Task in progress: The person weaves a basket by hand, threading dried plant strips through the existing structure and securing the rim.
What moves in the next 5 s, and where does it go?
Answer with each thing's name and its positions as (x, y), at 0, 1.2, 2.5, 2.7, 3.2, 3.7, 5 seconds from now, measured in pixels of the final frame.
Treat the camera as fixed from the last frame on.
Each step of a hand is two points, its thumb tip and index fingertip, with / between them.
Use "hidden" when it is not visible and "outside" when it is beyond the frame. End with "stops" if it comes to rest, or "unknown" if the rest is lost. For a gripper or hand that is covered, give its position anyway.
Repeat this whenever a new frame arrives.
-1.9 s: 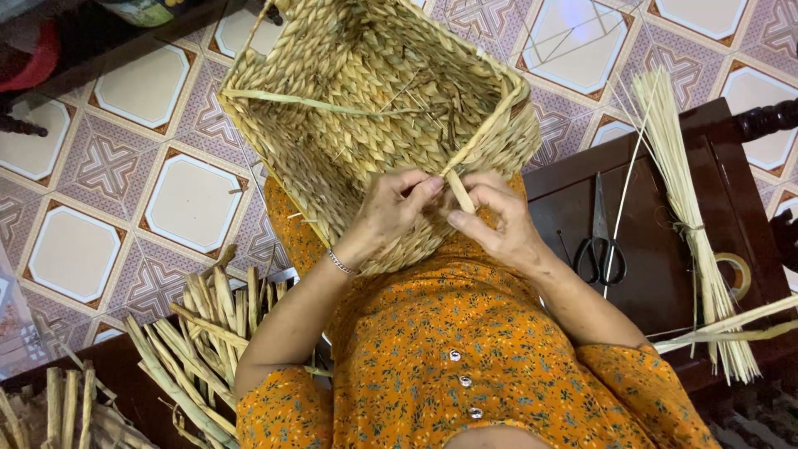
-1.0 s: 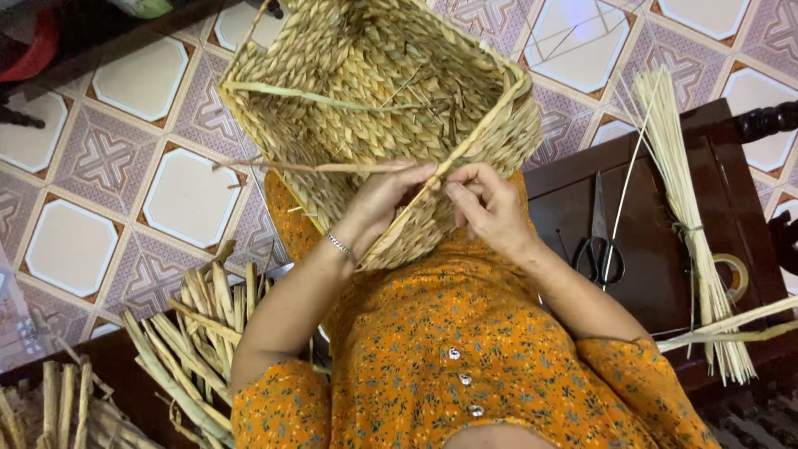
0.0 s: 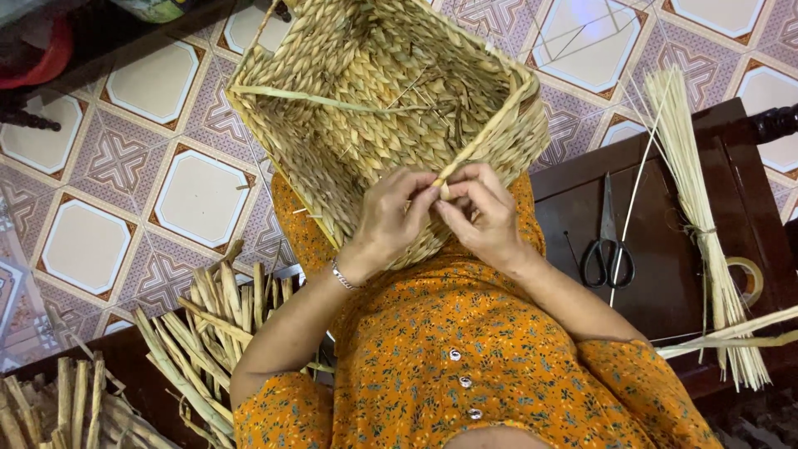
woven rectangular basket: (389, 115) (377, 116) (386, 109) (385, 112) (385, 92) stops
short brown-tipped dried strip: (444, 190) (330, 168) (441, 179) (438, 181) (449, 145) (456, 175) (458, 151)
left hand: (438, 188)/(436, 181) (427, 171)/(428, 182) (430, 185)/(429, 169) (433, 193)/(431, 185) (429, 136)/(433, 136) (472, 177)/(458, 135) (437, 161)/(436, 139)
right hand: (440, 201)/(444, 193) (450, 214)/(443, 224) (441, 187)/(447, 180) (441, 184)/(448, 176) (447, 161)/(460, 153) (451, 203)/(455, 215) (460, 170)/(466, 162)

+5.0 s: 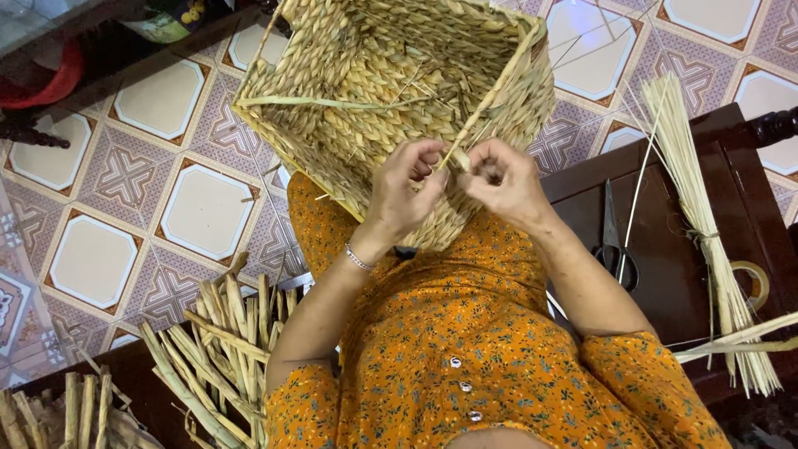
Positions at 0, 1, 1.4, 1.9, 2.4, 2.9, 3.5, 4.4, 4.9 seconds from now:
short brown-tipped dried strip: (461, 160) (393, 124) (449, 151) (460, 169) (398, 154) (414, 152) (453, 169) (417, 148) (446, 161)
left hand: (440, 170)/(439, 149) (441, 142)/(416, 114) (440, 153)/(436, 158) (448, 181)/(451, 148) (433, 153)/(424, 128) (435, 151)/(412, 143) (434, 174)/(435, 156) (427, 156)/(423, 156) (440, 172)/(445, 161)
right hand: (464, 178)/(470, 170) (462, 161)/(461, 142) (455, 167)/(453, 153) (461, 183)/(473, 180) (460, 171)/(464, 181) (451, 161)/(445, 128) (452, 187)/(460, 177) (461, 167)/(462, 173) (457, 164)/(453, 154)

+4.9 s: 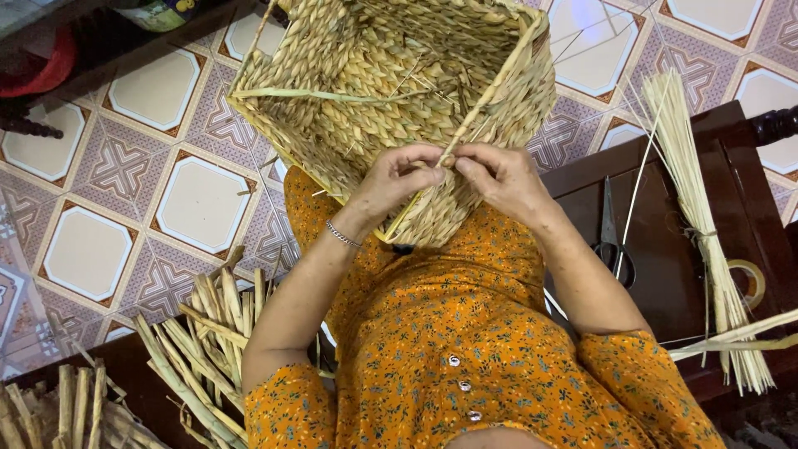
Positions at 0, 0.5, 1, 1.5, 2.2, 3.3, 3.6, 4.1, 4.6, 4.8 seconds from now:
woven rectangular basket: (394, 97) (395, 99) (394, 101) (398, 96) (397, 95) (394, 99) (387, 102) (437, 105) (392, 126) (382, 138)
short brown-tipped dried strip: (446, 160) (444, 182) (422, 163) (420, 163) (420, 158) (457, 186) (447, 200) hidden hidden hidden
left hand: (441, 171)/(446, 159) (443, 186)/(444, 159) (411, 161)/(407, 154) (400, 169)/(394, 170) (422, 164)/(421, 149) (447, 200)/(437, 162) (431, 187)/(426, 168) (486, 192)/(471, 178) (456, 226)/(450, 216) (438, 222)/(435, 206)
right hand: (458, 163)/(454, 152) (442, 192)/(448, 190) (443, 175)/(439, 165) (434, 177)/(440, 164) (435, 177)/(442, 171) (488, 195)/(488, 196) (471, 214)/(471, 213) (515, 170)/(522, 180) (495, 187)/(501, 192) (478, 190)/(481, 190)

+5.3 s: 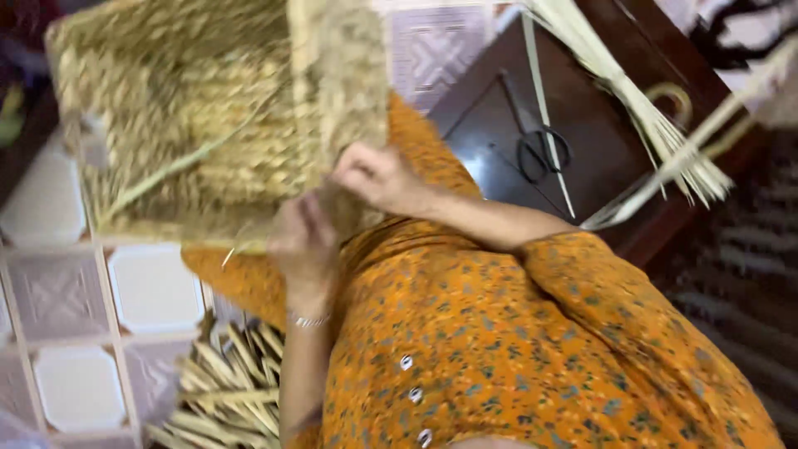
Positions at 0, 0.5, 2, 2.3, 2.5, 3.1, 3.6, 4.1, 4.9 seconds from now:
woven rectangular basket: (224, 125) (193, 124) (511, 74) (511, 74) (511, 74) (511, 74) (493, 71) stops
long pale dried strip: (704, 131) (704, 131) (661, 217) (645, 238) (636, 235) (623, 232) (619, 199) (636, 221) (442, 204)
left hand: (309, 194)/(308, 198) (221, 202)/(224, 211) (469, 204)/(472, 190) (444, 203)/(442, 199) (472, 214)/(477, 209) (455, 105)/(462, 91) (473, 106)/(475, 98) (481, 116)/(479, 119) (473, 124)/(483, 116)
right hand: (339, 173)/(339, 173) (546, 39)/(551, 37) unknown

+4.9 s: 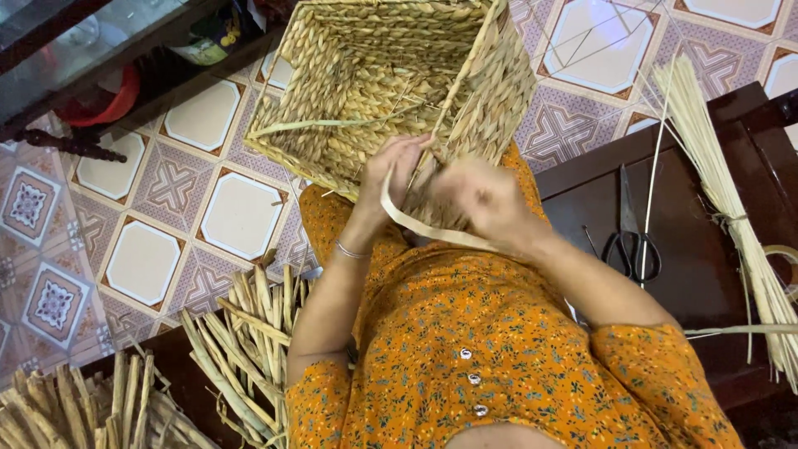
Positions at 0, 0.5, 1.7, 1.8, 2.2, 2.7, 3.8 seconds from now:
woven rectangular basket: (394, 102) (388, 114) (390, 108) (390, 109) (379, 112) (379, 108) (370, 109)
long pale dried strip: (424, 229) (258, 218) (260, 198) (261, 201) (262, 202) stops
left hand: (418, 150)/(428, 141) (244, 167)/(268, 163) (94, 265)/(80, 259) (96, 268)/(83, 263) (101, 267)/(88, 258) (102, 270)/(93, 268) (95, 269)/(108, 271)
right hand: (436, 210)/(436, 205) (438, 152)/(447, 148) (437, 163)/(441, 158) (435, 165)/(443, 158) (430, 176)/(440, 162) (432, 168)/(441, 154) (417, 189)/(434, 153)

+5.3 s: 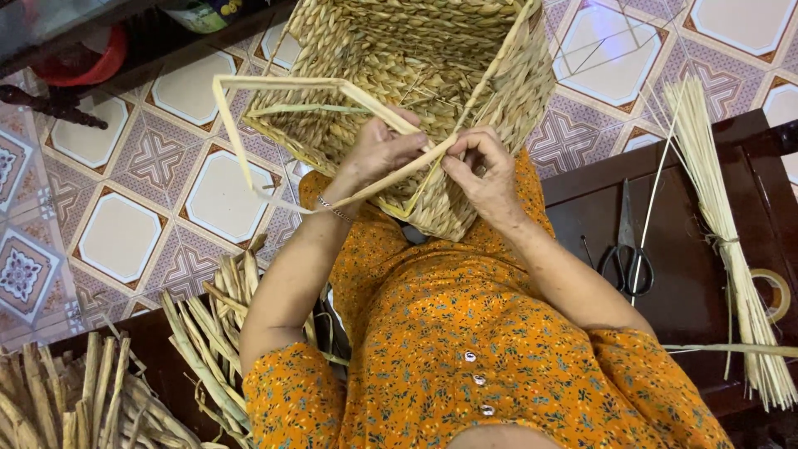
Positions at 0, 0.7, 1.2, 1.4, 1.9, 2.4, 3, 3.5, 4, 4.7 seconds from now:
long pale dried strip: (224, 85) (228, 26) (237, 31) (267, 10) (266, 39) (316, 52) (540, 237) (540, 262) (479, 188) (487, 253)
left hand: (422, 134)/(418, 124) (438, 154)/(433, 139) (439, 157)/(439, 146) (437, 163)/(443, 150) (439, 157)/(436, 151) (443, 154)/(447, 146) (443, 156)/(445, 147) (454, 132)/(439, 146) (448, 165)/(445, 152) (448, 163)/(433, 169)
right hand: (445, 161)/(453, 151) (447, 162)/(454, 152) (448, 166)/(456, 152) (450, 171)/(459, 154) (450, 171)/(461, 162) (487, 189)/(490, 193) (651, 329)/(639, 319) (568, 235)/(561, 224) (489, 199)/(500, 205) (482, 217)/(469, 226)

